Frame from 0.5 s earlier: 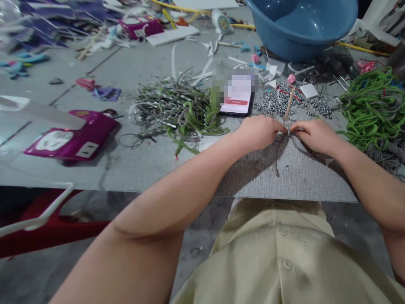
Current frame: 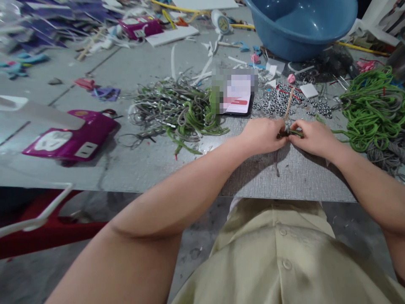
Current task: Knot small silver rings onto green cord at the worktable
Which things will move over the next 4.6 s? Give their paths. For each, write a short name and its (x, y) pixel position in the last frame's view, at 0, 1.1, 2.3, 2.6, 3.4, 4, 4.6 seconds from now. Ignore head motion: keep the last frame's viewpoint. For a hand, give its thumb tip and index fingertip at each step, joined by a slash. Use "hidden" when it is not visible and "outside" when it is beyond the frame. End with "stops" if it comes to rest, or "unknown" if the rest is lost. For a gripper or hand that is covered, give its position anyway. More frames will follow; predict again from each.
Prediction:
left hand: (284, 138)/(279, 132) (281, 132)/(277, 133) (271, 127)/(277, 128) (268, 126)/(271, 127) (282, 132)/(288, 132) (285, 137)/(288, 139) (285, 135)/(289, 136)
right hand: (290, 137)/(290, 132) (290, 132)/(291, 136) (305, 129)/(303, 129) (311, 130)/(309, 129) (294, 123)/(286, 114) (291, 125)/(285, 113) (298, 118)/(291, 117)

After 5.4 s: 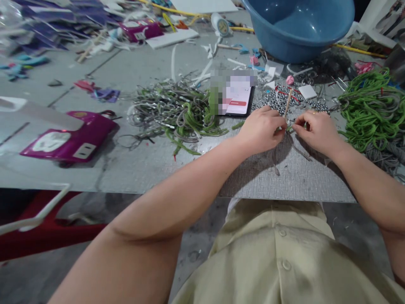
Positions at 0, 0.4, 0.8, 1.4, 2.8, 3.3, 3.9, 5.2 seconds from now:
left hand: (280, 130)/(282, 132) (279, 135)/(280, 139) (276, 131)/(279, 134) (271, 129)/(277, 130) (276, 131)/(280, 128) stops
right hand: (293, 126)/(292, 129) (289, 137)/(288, 141) (288, 140)/(290, 141) (294, 127)/(295, 130) (279, 108)/(271, 102) (291, 112)/(280, 109) (280, 110)/(269, 107) (300, 117)/(299, 119)

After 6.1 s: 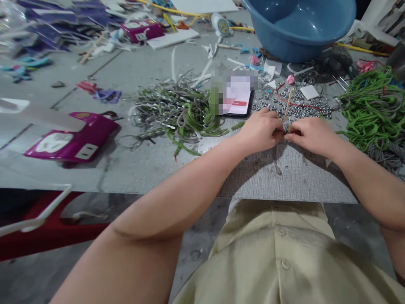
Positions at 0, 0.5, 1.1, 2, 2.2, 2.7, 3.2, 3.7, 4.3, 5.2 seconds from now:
green and grey cord with silver rings: (286, 132) (289, 129) (291, 124) (288, 127) (288, 127) (287, 127) (286, 131) stops
left hand: (278, 133)/(279, 136) (278, 132)/(279, 136) (294, 126)/(285, 131) (290, 123)/(280, 136) (289, 121)/(279, 134) (283, 125)/(281, 130) (281, 139)/(278, 138) (280, 137)/(282, 138) (278, 138)/(281, 140) (281, 140)/(282, 141)
right hand: (288, 135)/(290, 138) (311, 131)/(310, 135) (291, 120)/(288, 113) (291, 129)/(276, 122) (290, 126)/(280, 122) (291, 127)/(288, 130) (288, 138)/(287, 141) (293, 133)/(291, 137) (297, 139)/(294, 142) (292, 139)/(289, 142)

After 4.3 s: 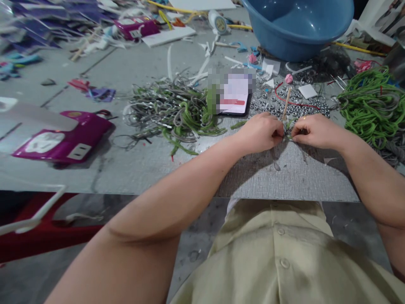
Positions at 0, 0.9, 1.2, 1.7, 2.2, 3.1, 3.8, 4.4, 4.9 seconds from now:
green and grey cord with silver rings: (287, 130) (286, 131) (286, 132) (283, 132) (280, 134) (283, 133) (281, 135) stops
left hand: (276, 137)/(279, 139) (279, 140)/(280, 141) (279, 139)/(280, 142) (273, 136)/(273, 139) (261, 138)/(259, 142) (274, 131)/(283, 133) (273, 140)/(273, 140) (267, 139)/(270, 143) (267, 128)/(269, 132)
right hand: (296, 139)/(292, 141) (291, 139)/(288, 141) (291, 141)/(288, 140) (290, 141)/(288, 140) (290, 139)/(288, 139) (289, 133)/(285, 135) (287, 137)/(280, 136) (292, 139)/(287, 140) (289, 140)/(285, 137)

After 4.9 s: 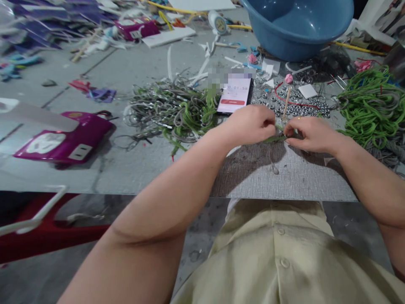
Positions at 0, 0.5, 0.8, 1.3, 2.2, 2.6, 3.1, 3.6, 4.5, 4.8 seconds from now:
green and grey cord with silver rings: (280, 133) (280, 132) (281, 131) (281, 126) (282, 125) (288, 125) (287, 128) (286, 132) stops
left hand: (267, 128)/(268, 132) (254, 125)/(252, 121) (263, 123)/(264, 127) (277, 106)/(280, 116) (266, 113)/(269, 109) (287, 124)/(294, 112) (283, 126)/(282, 128) (281, 135)/(282, 138) (276, 137)/(279, 141) (277, 137)/(280, 141)
right hand: (289, 140)/(285, 137) (290, 133)/(286, 134) (289, 132)/(286, 135) (278, 133)/(278, 130) (291, 115)/(291, 114) (284, 118)/(289, 120) (280, 116)/(292, 129) (284, 132)/(292, 137) (287, 141)/(284, 138) (289, 139)/(286, 137)

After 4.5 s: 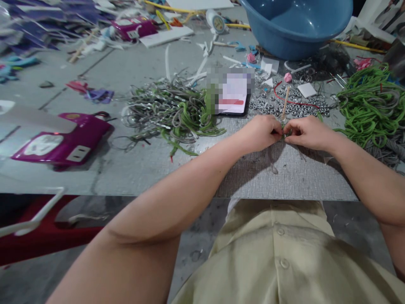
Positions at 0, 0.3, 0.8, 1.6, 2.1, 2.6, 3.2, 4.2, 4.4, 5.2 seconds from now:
left hand: (276, 136)/(279, 140) (276, 136)/(280, 140) (277, 136)/(280, 140) (278, 139)/(281, 138) (276, 141)/(279, 138) (276, 141)/(278, 139) (269, 129)/(278, 132) (275, 140)/(279, 138) (274, 141)/(279, 138) (278, 139)/(279, 138)
right hand: (286, 140)/(283, 138) (289, 138)/(285, 136) (288, 138)/(286, 142) (291, 134)/(289, 137) (307, 121)/(307, 124) (316, 130)/(315, 132) (290, 131)/(282, 133) (294, 149)/(290, 153) (290, 147)/(291, 151) (286, 135)/(281, 138)

